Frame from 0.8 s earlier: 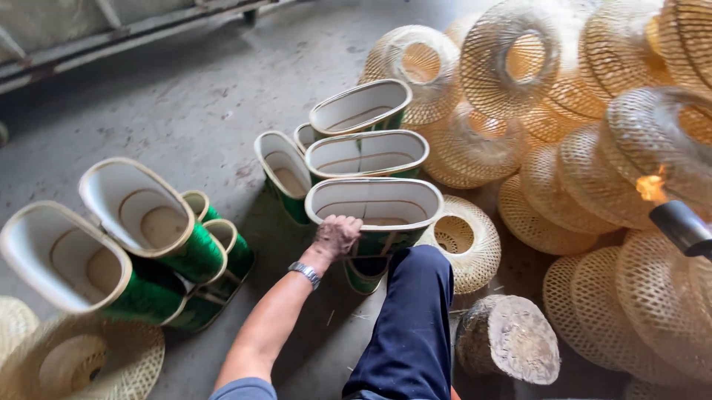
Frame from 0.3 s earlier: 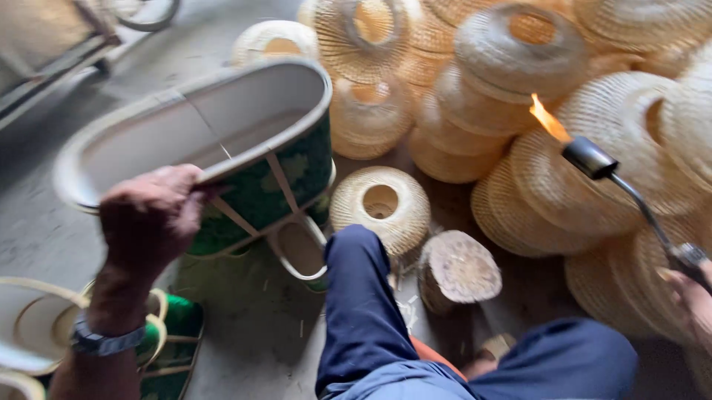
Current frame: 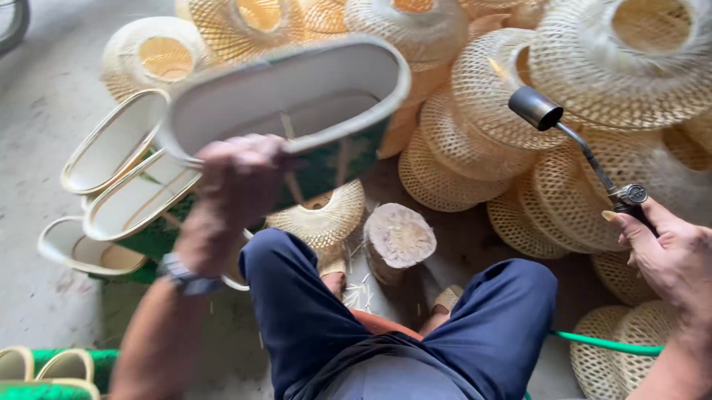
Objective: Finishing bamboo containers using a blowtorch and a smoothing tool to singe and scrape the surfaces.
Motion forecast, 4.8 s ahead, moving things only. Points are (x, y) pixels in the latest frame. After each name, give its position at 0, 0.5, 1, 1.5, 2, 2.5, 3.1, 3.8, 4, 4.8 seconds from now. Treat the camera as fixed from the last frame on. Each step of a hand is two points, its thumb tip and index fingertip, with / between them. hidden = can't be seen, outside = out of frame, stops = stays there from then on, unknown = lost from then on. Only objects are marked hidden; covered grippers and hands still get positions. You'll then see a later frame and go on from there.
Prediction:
green oval bamboo container: (291, 120) (417, 202) (421, 208) (418, 205) (418, 205) (418, 205) (418, 197) (395, 173) (372, 161) (380, 151)
blowtorch with green hose: (584, 150) (540, 207) (437, 186) (435, 222) (549, 214) (446, 186) (425, 203) (511, 164) (499, 166) (574, 151)
left hand: (293, 161)/(278, 160) (403, 222)/(403, 220) (369, 219)/(365, 207) (314, 201)/(309, 198) (318, 201)/(313, 198) (353, 206)/(350, 199) (394, 226)/(391, 208) (355, 166)/(348, 175) (325, 167)/(327, 179) (358, 171)/(351, 170)
right hand: (620, 216)/(615, 205) (581, 238)/(580, 226) (475, 210)/(475, 195) (480, 251)/(478, 231) (578, 243)/(590, 234) (478, 206)/(482, 197) (460, 218)/(465, 211) (545, 204)/(539, 190) (530, 200)/(528, 189) (605, 210)/(604, 191)

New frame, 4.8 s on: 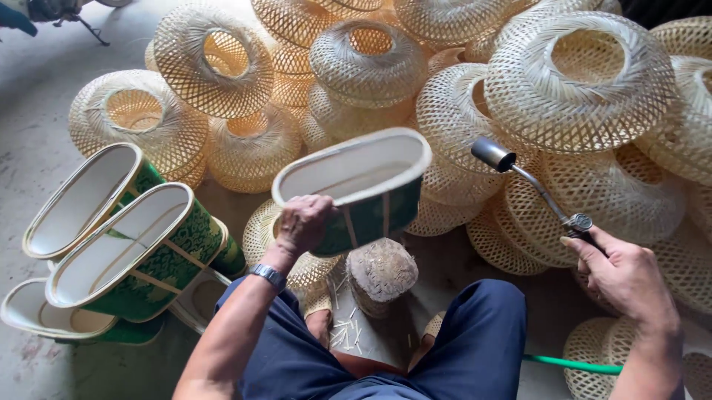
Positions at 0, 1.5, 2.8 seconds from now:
green oval bamboo container: (356, 191) (336, 202) (325, 195)
blowtorch with green hose: (540, 189) (437, 220) (446, 237)
left hand: (335, 211)/(328, 210) (302, 231)/(297, 211) (284, 224)/(281, 211)
right hand: (573, 246)/(571, 227) (494, 256)/(484, 245) (520, 277)/(504, 248)

